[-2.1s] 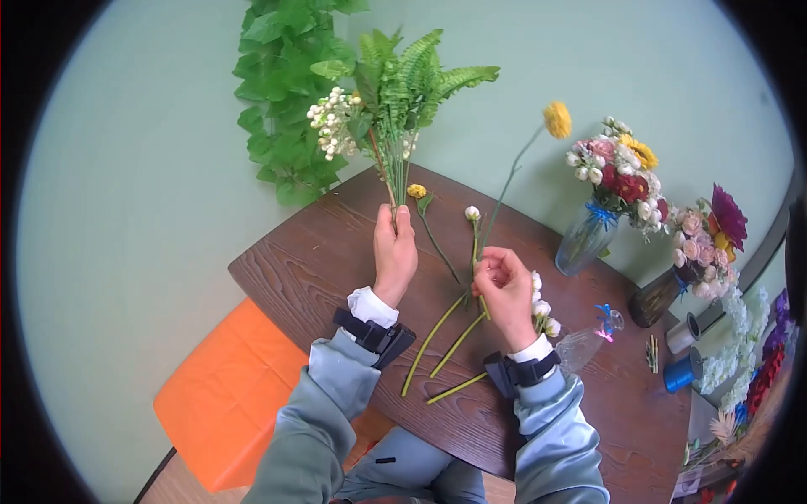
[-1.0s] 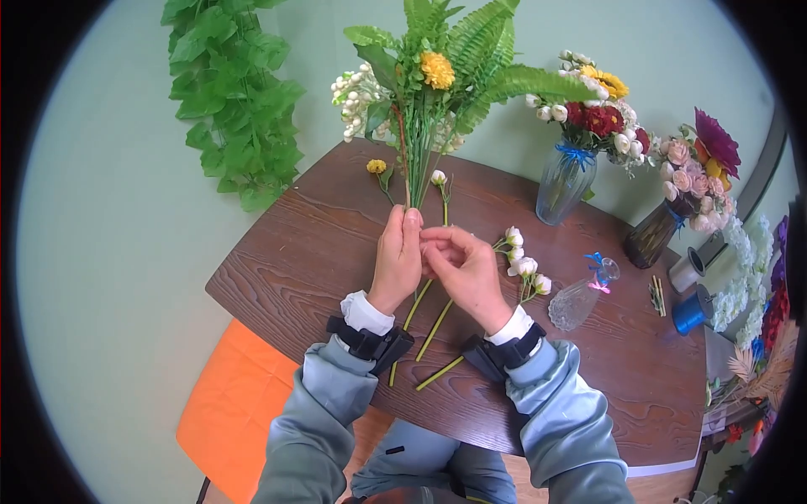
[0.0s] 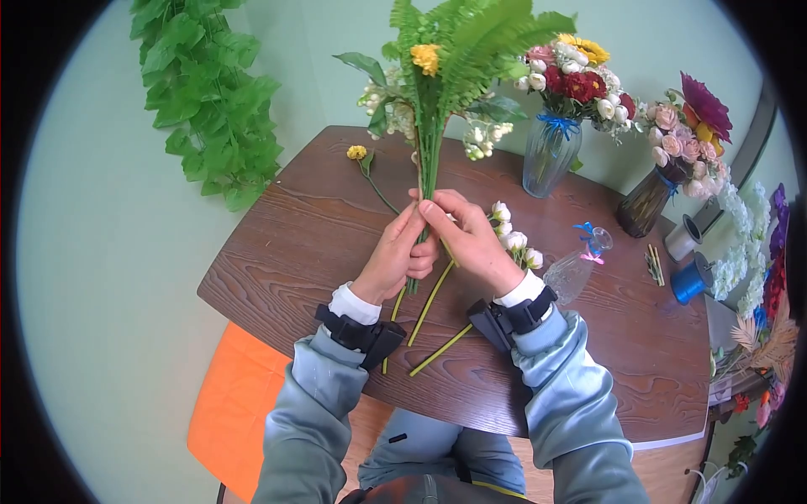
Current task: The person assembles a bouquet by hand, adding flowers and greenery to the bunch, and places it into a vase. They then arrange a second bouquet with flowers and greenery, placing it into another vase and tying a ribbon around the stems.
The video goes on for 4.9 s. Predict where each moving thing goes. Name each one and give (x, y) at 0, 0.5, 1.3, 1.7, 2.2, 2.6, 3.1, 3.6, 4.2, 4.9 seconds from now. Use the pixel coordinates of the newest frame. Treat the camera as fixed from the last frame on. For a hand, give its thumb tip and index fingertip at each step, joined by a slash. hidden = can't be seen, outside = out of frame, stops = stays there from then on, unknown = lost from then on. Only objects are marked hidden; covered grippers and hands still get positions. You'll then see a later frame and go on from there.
bouquet of ferns, white berries and flowers: (431, 113) (444, 116) (318, 110) (314, 107) (305, 114) (348, 106) (352, 105) (364, 108) (423, 113) (401, 113)
yellow flower stem with leaf: (377, 192) (377, 192) (377, 192) (361, 200) (423, 91) (414, 109) (416, 121) (421, 139) (501, 140) (509, 132)
left hand: (417, 205)/(438, 214) (421, 222)/(431, 239) (346, 188)/(358, 197) (339, 188)/(354, 204) (338, 184)/(355, 199) (371, 187)/(397, 189) (379, 191)/(407, 193) (398, 194)/(409, 206) (436, 211)/(443, 233) (419, 205)/(444, 210)
right hand: (425, 207)/(415, 198) (428, 213)/(409, 216) (395, 195)/(396, 190) (396, 207)/(400, 207) (423, 210)/(425, 204) (415, 223)/(415, 222) (416, 224)/(417, 222) (420, 217)/(419, 219) (447, 190)/(440, 202) (457, 190)/(442, 186)

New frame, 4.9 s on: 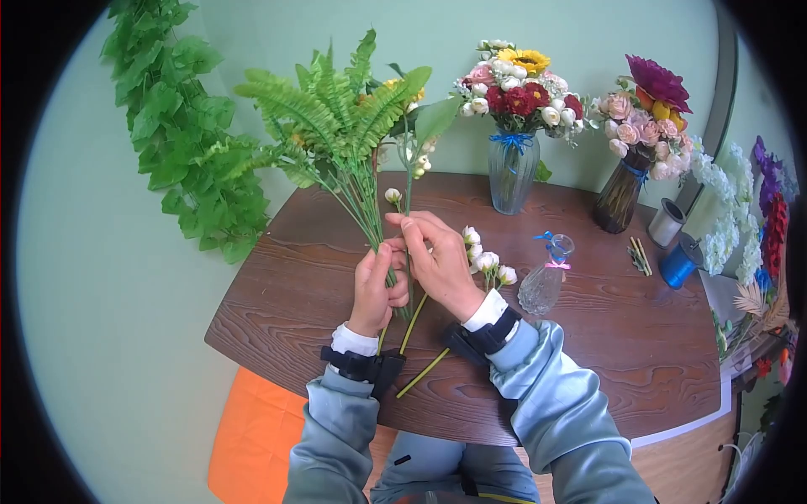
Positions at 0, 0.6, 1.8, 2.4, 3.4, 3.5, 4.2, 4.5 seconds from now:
bouquet of ferns, white berries and flowers: (353, 164) (366, 164) (402, 163) (417, 148) (422, 163) (421, 160) (333, 180) (343, 172)
yellow flower stem with leaf: (410, 176) (408, 186) (423, 188) hidden hidden hidden hidden hidden
white multi-bloom flower stem: (383, 335) (383, 335) (383, 335) (383, 335) (383, 335) (383, 335) (386, 319) (408, 327)
left hand: (380, 243)/(406, 245) (393, 250)/(413, 251) (396, 268)/(400, 295) (409, 265)/(418, 251) (403, 261)/(421, 260) (400, 260)/(417, 266) (342, 243)/(352, 257) (350, 245)/(360, 260)
right hand: (407, 226)/(396, 224) (404, 233)/(398, 230) (401, 254)/(379, 258) (394, 246)/(408, 254) (393, 246)/(421, 260) (390, 244)/(419, 258) (399, 313)/(400, 308) (416, 306)/(418, 299)

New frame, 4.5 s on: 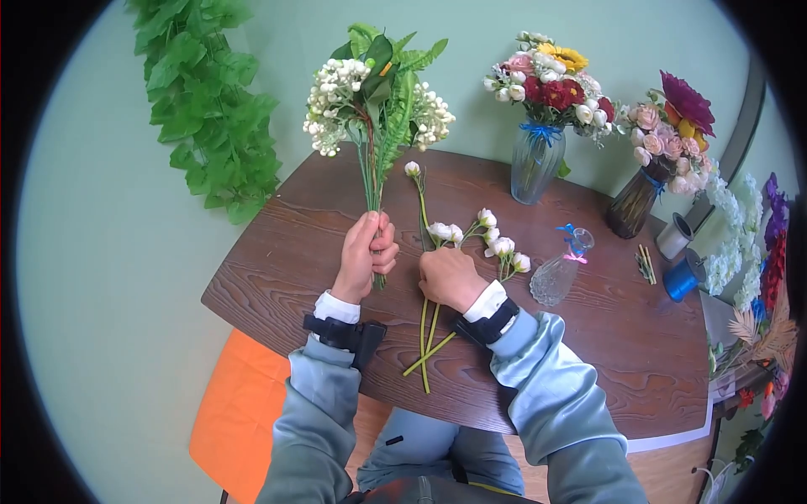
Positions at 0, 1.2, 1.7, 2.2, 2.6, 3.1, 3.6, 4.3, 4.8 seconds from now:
bouquet of ferns, white berries and flowers: (376, 136) (360, 143) (367, 147) (418, 144) (444, 141) (445, 142) (451, 142) (459, 152) (395, 141)
white multi-bloom flower stem: (425, 302) (439, 273) (449, 200) (461, 195) (476, 196) (468, 194) (461, 193) hidden hidden
white multi-bloom flower stem: (462, 242) (462, 242) (462, 242) (462, 242) (462, 242) (462, 242) (462, 242) (462, 242) (464, 282)
left hand: (373, 212)/(382, 228) (366, 212)/(374, 226) (370, 212)/(380, 228) (411, 224)/(426, 240) (426, 232)/(441, 247) (427, 231)/(438, 250) (415, 234)/(424, 256) (422, 230)/(433, 250) (386, 217)/(403, 230)
right hand: (429, 282)/(432, 276) (420, 251)/(429, 266) (441, 190)/(440, 186) (442, 186)/(442, 177) (454, 178)/(457, 175) (457, 176)/(460, 176) (421, 219)/(411, 217) (423, 216)/(436, 231) (463, 263)/(476, 261)

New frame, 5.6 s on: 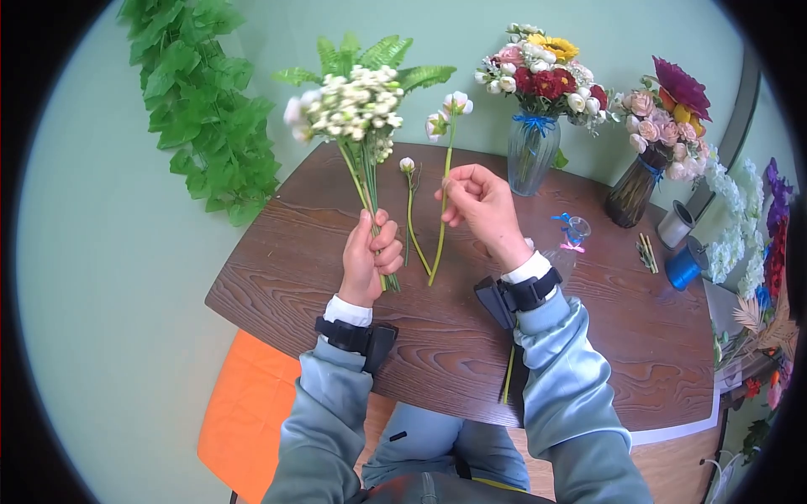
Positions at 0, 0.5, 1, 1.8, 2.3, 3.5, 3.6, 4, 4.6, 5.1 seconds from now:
bouquet of ferns, white berries and flowers: (359, 139) (364, 138) (406, 137) (426, 143) (434, 139) (468, 149) (471, 149) (468, 147) (446, 137) (358, 124)
white multi-bloom flower stem: (445, 189) (427, 181) (428, 192) (437, 188) (436, 180) hidden hidden hidden hidden hidden
left hand: (364, 210)/(379, 223) (369, 211)/(386, 226) (392, 217)/(406, 236) (406, 223)/(422, 240) (411, 222)/(424, 240) (420, 231)/(422, 258) unknown
right hand: (446, 183)/(446, 182) (427, 191)/(426, 183) (427, 189)/(428, 188) (436, 182)/(438, 181) (433, 182)/(441, 180) (436, 197)/(419, 210) (433, 203)/(426, 222) (425, 199)/(426, 217) (422, 203)/(425, 213) (432, 266)/(437, 261)

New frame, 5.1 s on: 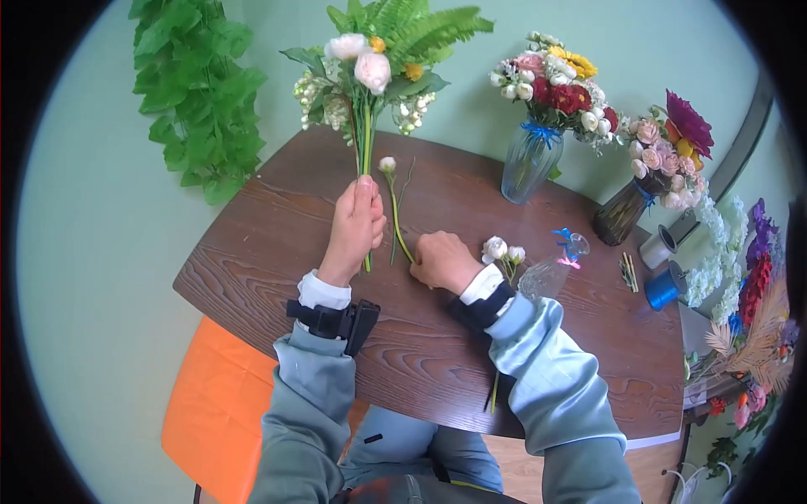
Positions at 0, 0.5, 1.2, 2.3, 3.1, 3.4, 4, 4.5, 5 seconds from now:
bouquet of ferns, white berries and flowers: (368, 107) (366, 116) (365, 123) hidden (434, 136) (449, 142) stops
white multi-bloom flower stem: (497, 375) (497, 375) (497, 375) (493, 301) (459, 187) (467, 189) (466, 183) stops
single white bud stem: (395, 214) (410, 248) (435, 264) stops
right hand: (423, 267)/(428, 262) (415, 261)/(433, 253) (451, 257)/(459, 262) (496, 304)/(505, 303) (458, 191)/(463, 189) (467, 188)/(470, 183) (468, 182)/(468, 171) (465, 185)/(465, 172) (458, 185)/(455, 184)

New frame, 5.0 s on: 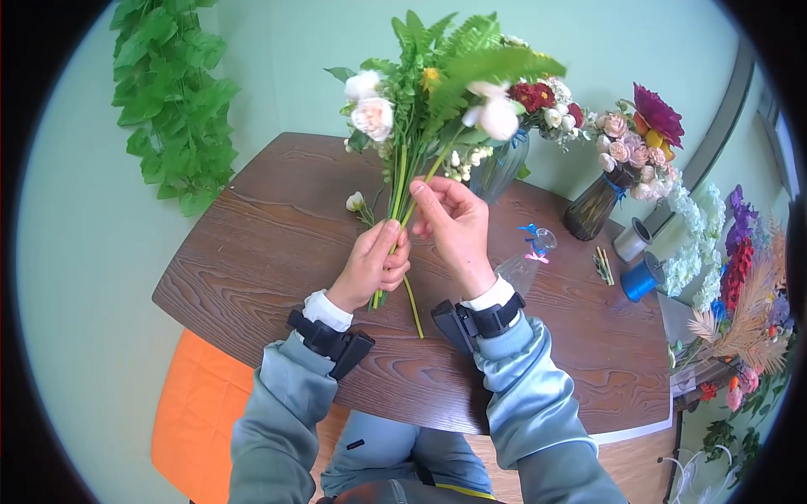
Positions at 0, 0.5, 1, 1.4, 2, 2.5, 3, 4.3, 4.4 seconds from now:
bouquet of ferns, white berries and flowers: (410, 145) (406, 141) (435, 142) (437, 146) (422, 132) (351, 115) (334, 124) (373, 124) (375, 122)
single white bud stem: (403, 271) (403, 271) (403, 271) (403, 271) (403, 271) (394, 255) (421, 171) (387, 176) (403, 174)
left hand: (391, 221)/(400, 244) (389, 219)/(400, 243) (394, 223)/(397, 253) (398, 233)/(404, 259) (394, 225)/(399, 239) (347, 200)/(355, 218) (337, 195)/(347, 214) (372, 209)/(388, 210) (376, 212)/(393, 214)
right hand: (417, 187)/(416, 186) (421, 185)/(422, 192) (410, 205)/(394, 196) (404, 225)/(396, 223) (400, 209)/(397, 217) (404, 266)/(412, 257) (414, 192)/(412, 197) (385, 215)/(390, 211) (395, 206)/(397, 207)

